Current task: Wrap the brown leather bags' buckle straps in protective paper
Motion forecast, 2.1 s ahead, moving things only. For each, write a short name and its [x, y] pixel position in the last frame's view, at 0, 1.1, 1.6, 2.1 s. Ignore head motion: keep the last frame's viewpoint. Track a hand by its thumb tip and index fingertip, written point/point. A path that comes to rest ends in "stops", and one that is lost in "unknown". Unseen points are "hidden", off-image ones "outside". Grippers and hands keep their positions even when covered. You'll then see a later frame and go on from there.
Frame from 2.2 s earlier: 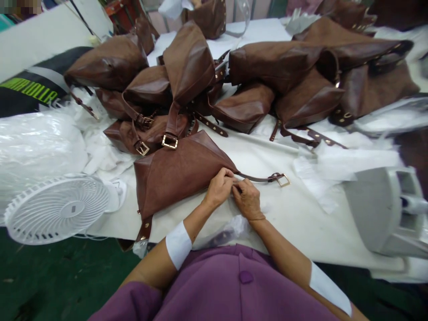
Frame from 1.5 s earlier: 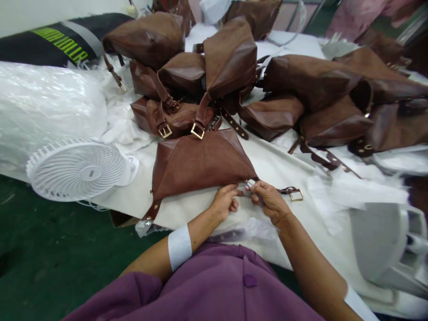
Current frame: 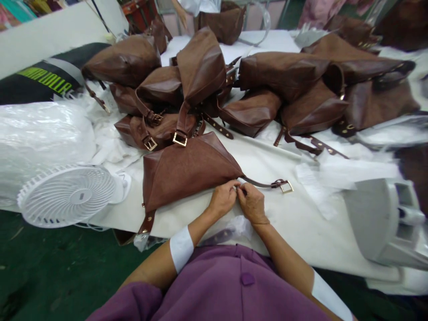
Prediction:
brown leather bag: [187, 171] [187, 172] [186, 175] [184, 181]
white protective paper wrap: [239, 182] [238, 186] [240, 187] [231, 192]
left hand: [236, 190]/[242, 186] [239, 187]/[236, 188] [240, 185]/[234, 189] [232, 194]/[227, 199]

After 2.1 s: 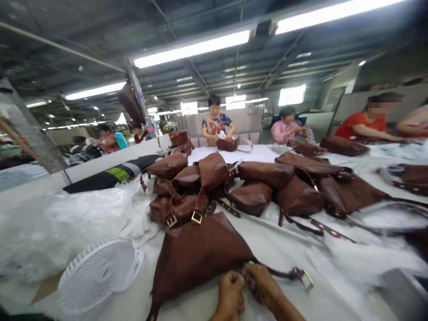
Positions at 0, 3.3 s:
brown leather bag: [199, 252] [306, 150]
left hand: [245, 274]/[241, 281] [262, 271]/[256, 260]
right hand: [245, 265]/[248, 274] [311, 205]/[311, 206]

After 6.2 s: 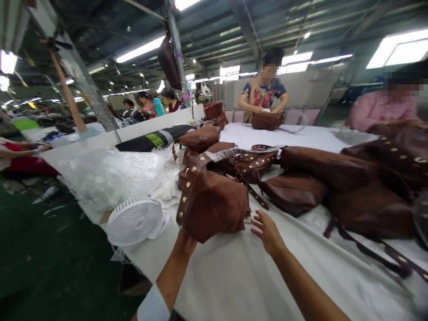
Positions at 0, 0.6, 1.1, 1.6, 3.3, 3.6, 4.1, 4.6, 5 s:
brown leather bag: [212, 199] [223, 258] [219, 256] [218, 251] stops
white protective paper wrap: hidden hidden hidden hidden [336, 319] outside outside outside outside
right hand: [259, 213]/[254, 212] [296, 216]/[291, 221] [316, 253]/[316, 257] outside outside/[359, 319] [334, 308]/[336, 316] outside outside outside

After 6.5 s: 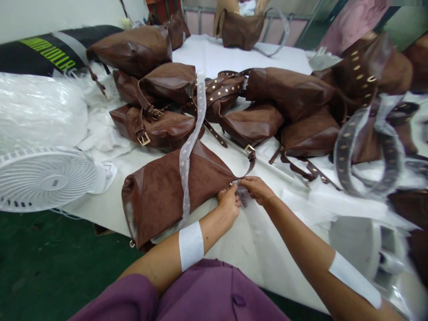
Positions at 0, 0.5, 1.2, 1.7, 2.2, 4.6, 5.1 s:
white protective paper wrap: [241, 194] [237, 188] [237, 196] [235, 188] [233, 196] [238, 194] [241, 203]
left hand: [238, 186]/[235, 188] [236, 183]/[233, 187] [236, 183]/[231, 188] [233, 181]/[232, 189] [227, 181]/[231, 184] unknown

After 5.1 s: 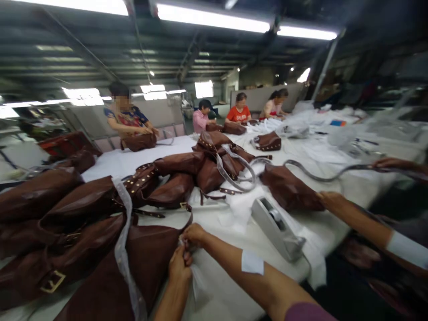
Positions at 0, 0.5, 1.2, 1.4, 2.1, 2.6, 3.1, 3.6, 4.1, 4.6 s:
white protective paper wrap: [188, 259] [194, 282] [195, 286] [196, 285] [195, 288] [196, 286] [192, 284] [185, 287] [188, 295] [187, 289]
piece of clear tape: hidden hidden hidden hidden [305, 243] [306, 250] [241, 254] [181, 257] [177, 262] [180, 260]
left hand: [187, 245]/[184, 248] [189, 249]/[184, 254] [189, 248]/[185, 254] [189, 249]/[185, 254] [189, 250]/[185, 253] [189, 251]/[186, 252] [185, 250]/[182, 255] [183, 266]/[181, 264] [181, 261]/[182, 263] [181, 266]/[181, 265]
right hand: [178, 237]/[177, 239] [293, 225]/[289, 222] [281, 229]/[285, 230] [280, 230]/[284, 229] [308, 246]/[313, 249] [305, 249]/[316, 256] [251, 289]/[257, 296] [181, 259]/[186, 260] [178, 265]/[183, 268] [182, 261]/[187, 264]

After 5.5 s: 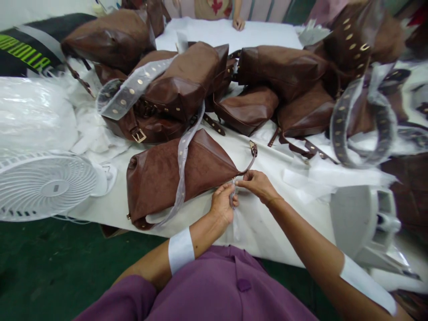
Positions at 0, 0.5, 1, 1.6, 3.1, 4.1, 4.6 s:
white protective paper wrap: [235, 205] [237, 212] [243, 209] [247, 193] [248, 197] [243, 185] hidden
left hand: [238, 185]/[232, 186] [237, 193]/[231, 193] [239, 191]/[234, 190] [228, 197]/[231, 189] [231, 189]/[228, 193] [246, 182]/[241, 184] [260, 186]/[256, 186]
right hand: [235, 182]/[243, 184] [233, 189]/[239, 190] [234, 189]/[235, 189] [237, 184]/[233, 187] [236, 183]/[239, 187] [241, 188]/[240, 190] [240, 193]/[238, 190]

